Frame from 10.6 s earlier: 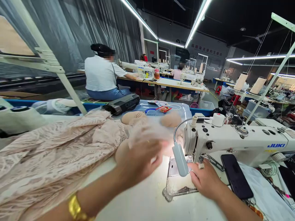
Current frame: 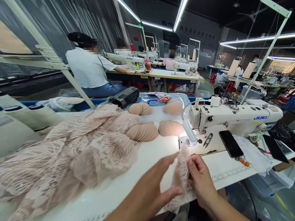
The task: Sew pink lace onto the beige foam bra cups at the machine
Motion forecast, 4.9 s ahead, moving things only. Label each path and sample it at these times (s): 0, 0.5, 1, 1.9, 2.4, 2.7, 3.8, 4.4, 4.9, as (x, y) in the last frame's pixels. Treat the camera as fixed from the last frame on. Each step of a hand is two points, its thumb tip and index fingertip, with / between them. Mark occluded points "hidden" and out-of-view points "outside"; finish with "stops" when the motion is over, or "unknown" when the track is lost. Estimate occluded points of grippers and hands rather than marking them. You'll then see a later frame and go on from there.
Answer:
pink lace piece: (181, 176) (185, 176) (178, 193) (172, 170) (182, 174) (174, 170) (175, 146) (174, 144) (176, 140)
beige foam bra cup: hidden hidden hidden (152, 128) (172, 169) (172, 158) (177, 148) (176, 147) (178, 142)
left hand: (182, 186)/(182, 163) (183, 186)/(181, 159) (181, 174)/(170, 187) (154, 123)/(152, 125) (169, 160)/(165, 164) (167, 161)/(164, 161) (177, 152)/(181, 157) (183, 149)/(183, 156) (187, 142)/(189, 148)
right hand: (189, 159)/(188, 168) (195, 157)/(194, 165) (186, 174)/(186, 168) (183, 150)/(187, 154) (183, 154)/(184, 153) (183, 157)/(180, 155) (196, 150)/(190, 152) (196, 151)/(191, 153) (197, 149)/(192, 150)

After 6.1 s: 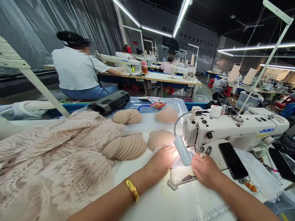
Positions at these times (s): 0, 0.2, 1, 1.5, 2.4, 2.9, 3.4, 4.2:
pink lace piece: (166, 153) (171, 165) outside (170, 209) (172, 207) (172, 207) (191, 209) (195, 195)
beige foam bra cup: (169, 157) (173, 167) (167, 214) (173, 206) (175, 204) (175, 204) (184, 205) (190, 183)
left hand: (176, 156)/(179, 162) (171, 188)/(180, 180) outside/(167, 189) (164, 192)/(168, 183) (169, 186)/(171, 177) (171, 182)/(174, 177) unknown
right hand: (194, 167)/(192, 171) (180, 173)/(180, 162) (195, 184)/(182, 172) (182, 208)/(192, 173) (189, 200)/(189, 174) (183, 205)/(189, 174) (188, 193)/(184, 196) (196, 164)/(189, 167)

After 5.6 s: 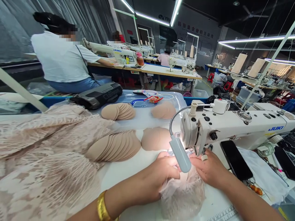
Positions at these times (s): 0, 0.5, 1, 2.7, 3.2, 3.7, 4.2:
pink lace piece: (183, 192) (182, 189) (182, 177) (185, 174) (189, 170) (184, 173) (184, 170)
beige foam bra cup: (181, 176) (179, 171) (177, 166) (177, 175) (176, 176) (177, 172) (177, 167)
right hand: (199, 164)/(189, 163) (199, 169)/(196, 177) (201, 158)/(192, 158) (196, 166)/(195, 171) (210, 152)/(212, 158) (197, 165)/(199, 172) (194, 164)/(191, 166)

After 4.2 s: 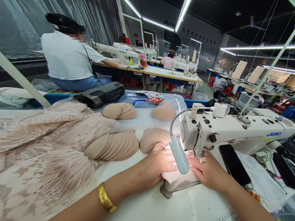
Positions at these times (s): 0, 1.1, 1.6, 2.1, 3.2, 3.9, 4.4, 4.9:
pink lace piece: (182, 173) (181, 172) (182, 170) (180, 169) (175, 161) (171, 154) (170, 149) (168, 145)
beige foam bra cup: (175, 170) (175, 167) (176, 165) (175, 165) (173, 162) (170, 152) (169, 149) (168, 145)
left hand: (174, 167)/(180, 178) (174, 169)/(173, 175) (175, 169)/(173, 173) (172, 167)/(174, 174) (177, 180)/(177, 181) (170, 177)/(171, 172) unknown
right hand: (192, 168)/(189, 169) (199, 162)/(195, 166) (199, 162)/(197, 167) (198, 163)/(195, 163) (192, 172)/(195, 180) (192, 165)/(189, 165) (192, 150)/(196, 147) (186, 197)/(180, 190)

